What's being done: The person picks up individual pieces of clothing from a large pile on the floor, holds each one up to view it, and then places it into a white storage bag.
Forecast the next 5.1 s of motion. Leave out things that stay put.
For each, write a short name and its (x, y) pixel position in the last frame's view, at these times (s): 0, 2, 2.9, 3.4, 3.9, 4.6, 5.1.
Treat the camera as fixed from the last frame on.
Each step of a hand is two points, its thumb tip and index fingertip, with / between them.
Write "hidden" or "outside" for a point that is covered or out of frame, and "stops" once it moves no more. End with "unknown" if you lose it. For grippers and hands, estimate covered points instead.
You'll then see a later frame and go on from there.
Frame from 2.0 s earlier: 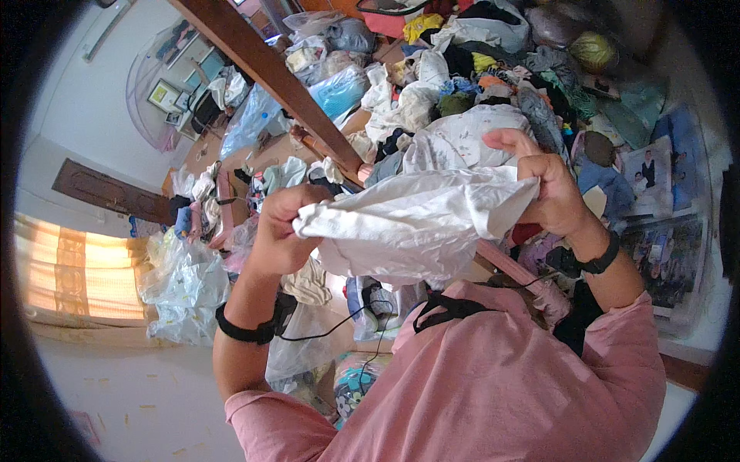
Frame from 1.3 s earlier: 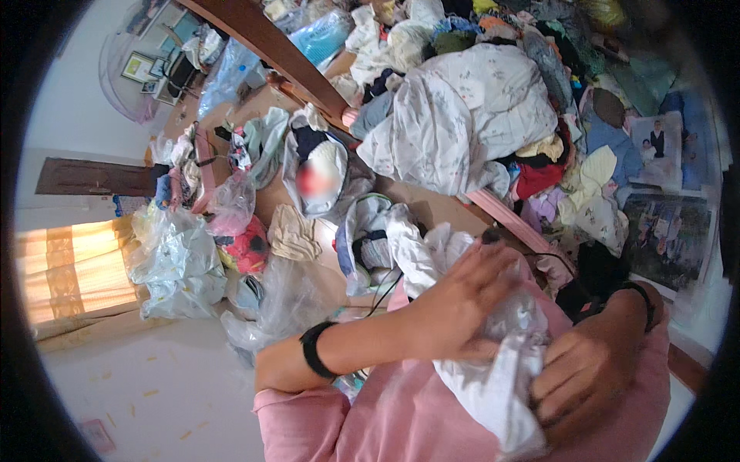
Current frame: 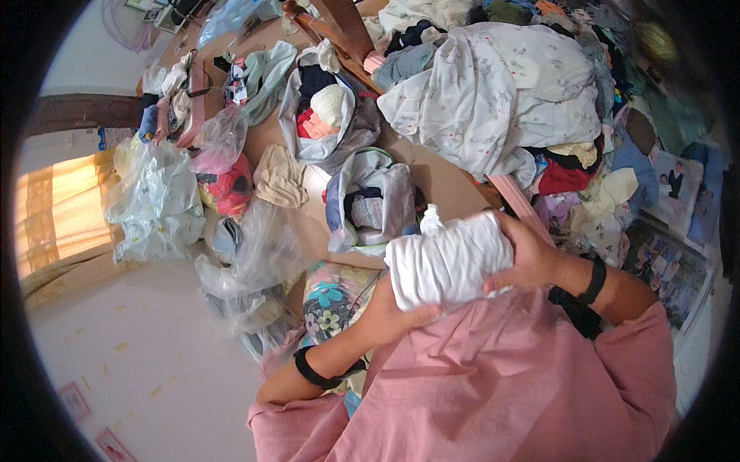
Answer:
white garment: (449, 261) (406, 178) (398, 213) (384, 210) (373, 220) (366, 213) (366, 213)
left hand: (438, 314)/(431, 263) (413, 245)/(387, 183) (397, 241)/(397, 208) (375, 217)/(382, 213) (365, 230)/(367, 239) (359, 200)/(360, 199) (339, 164)/(343, 163)
right hand: (485, 298)/(469, 222) (480, 120)/(488, 125) (411, 199)/(400, 172) (443, 210)/(443, 207) (462, 220)/(465, 212) (451, 221)/(459, 217) (571, 210)/(570, 221)

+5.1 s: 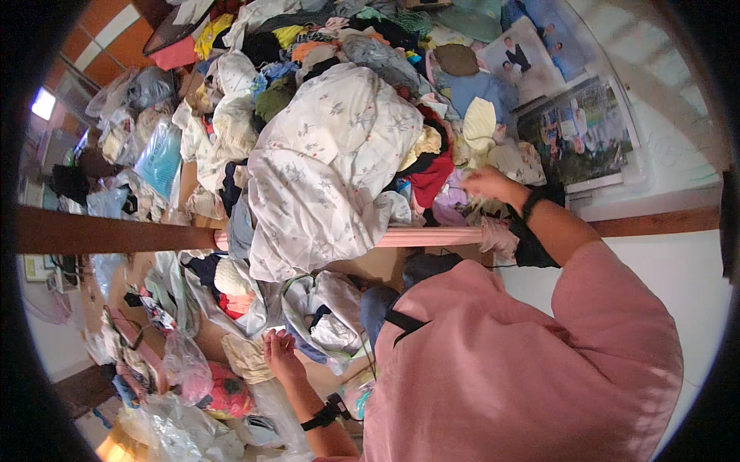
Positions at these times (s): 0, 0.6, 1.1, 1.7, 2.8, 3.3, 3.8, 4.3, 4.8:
red buttoned cardigan: (432, 173) (506, 87) (629, 47) (520, 13) (148, 409) outside (72, 367) (105, 164) hidden
left hand: (272, 337)/(274, 332) (285, 308)/(283, 300) (510, 74)/outside unknown
right hand: (458, 188)/(467, 194) (526, 73)/(511, 62) unknown

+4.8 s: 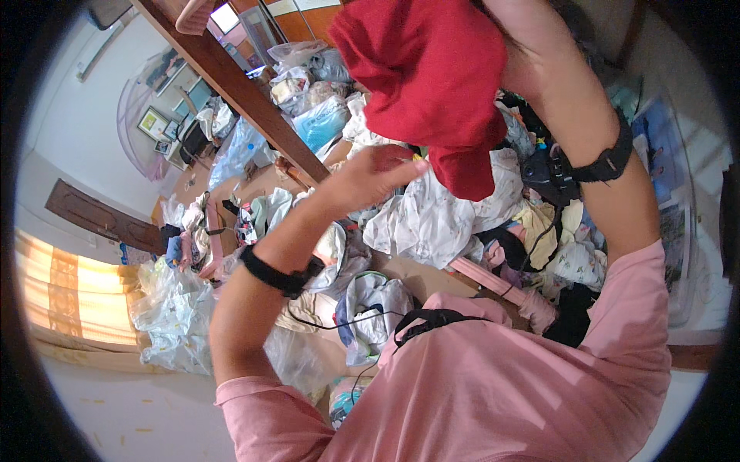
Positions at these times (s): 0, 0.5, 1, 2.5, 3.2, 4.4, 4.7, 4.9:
red buttoned cardigan: (428, 81) (449, 120) (423, 112) (299, 177) (393, 217) (412, 232) (441, 235) (419, 204)
left hand: (424, 167)/(409, 146) (376, 114)/(392, 91) (272, 126)/(270, 110) (184, 182)/(193, 167) (345, 195)/(350, 185) (361, 270)/(358, 237) (342, 251)/(336, 239) (325, 214)/(313, 202)
right hand: outside outside/(519, 7) (540, 22)/(524, 27) (416, 126)/(385, 138) (398, 151)/(381, 140) (425, 178)/(413, 156) (518, 174)/(526, 155) (515, 132)/(517, 113)

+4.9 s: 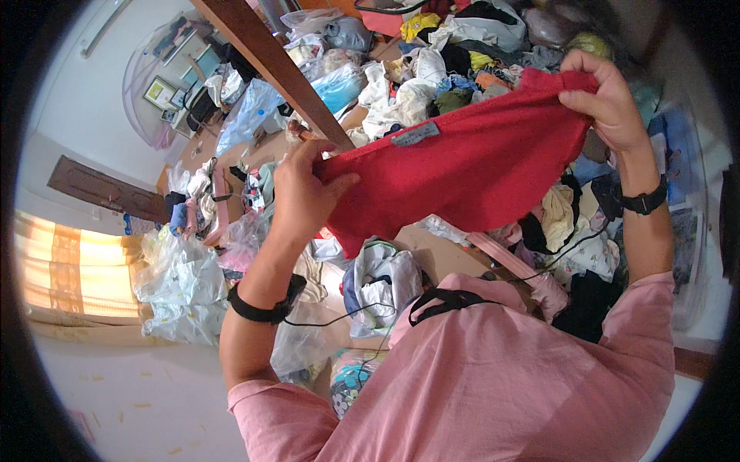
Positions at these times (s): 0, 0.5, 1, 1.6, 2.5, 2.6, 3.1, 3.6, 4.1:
red buttoned cardigan: (457, 167) (424, 128) (408, 175) (400, 168) (479, 286) (462, 282) (446, 283) (395, 267) (366, 291)
left hand: (348, 174)/(335, 161) (329, 92)/(340, 99) (403, 79)/(396, 62) (332, 115)/(324, 72) (482, 365)/(490, 342) (480, 359)/(485, 337) (448, 309)/(449, 279) (424, 281)/(423, 267) (384, 305)/(384, 301)
right hand: (560, 103)/(564, 85) (502, 54)/(488, 56) (412, 94)/(388, 93) (432, 113)/(407, 90) (525, 273)/(513, 244) (484, 264)/(480, 252) (466, 276)/(459, 281) (438, 281)/(431, 265) (468, 290)/(469, 284)

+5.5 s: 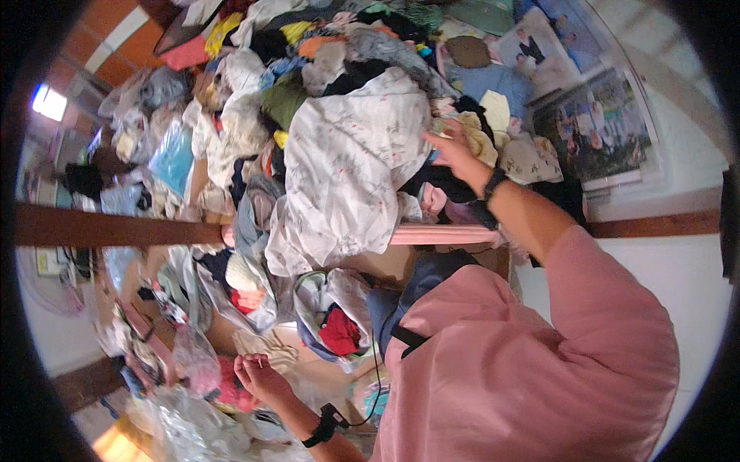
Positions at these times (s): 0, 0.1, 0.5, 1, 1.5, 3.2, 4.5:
pale yellow printed T-shirt: (476, 141) (476, 141) (468, 136) (569, 117) (618, 131) hidden hidden
left hand: (245, 362)/(242, 357) (245, 353)/(243, 347) (224, 350)/(222, 346) (297, 262)/(286, 233) (514, 26)/outside unknown
right hand: (422, 141)/(426, 133) (373, 152)/(376, 137) (438, 141)/(454, 125) (580, 98)/(550, 62) (628, 118)/(598, 64) unknown

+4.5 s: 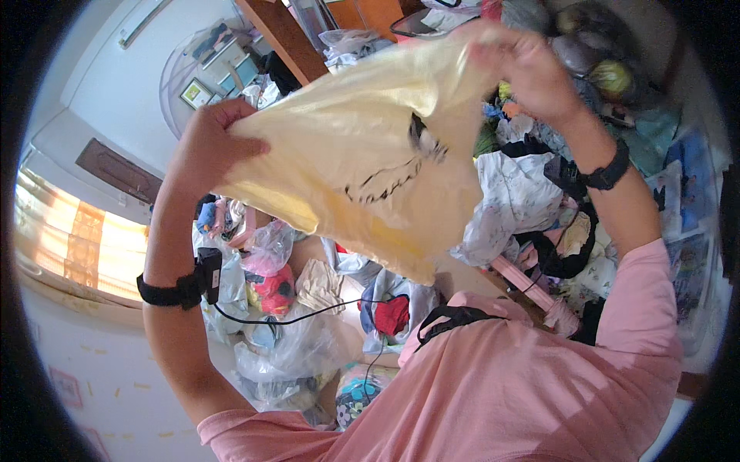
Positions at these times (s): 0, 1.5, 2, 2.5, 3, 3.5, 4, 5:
pale yellow printed T-shirt: (370, 156) (431, 137) (424, 167) (460, 213) (495, 298) (491, 323) (472, 317) (413, 298)
left hand: (258, 140)/(253, 126) (323, 68)/(325, 74) (415, 51)/(413, 30) (426, 163)/(430, 104) (477, 400)/(507, 358) (461, 353)/(473, 307) (457, 318)/(452, 326) (396, 311)/(398, 312)
right hand: (477, 51)/(462, 42) (526, 18)/(497, 22) (420, 33)/(389, 64) (472, 220)/(458, 179) (514, 272)/(516, 257) (485, 322)/(482, 314) (491, 321)/(492, 314) (416, 296)/(413, 298)

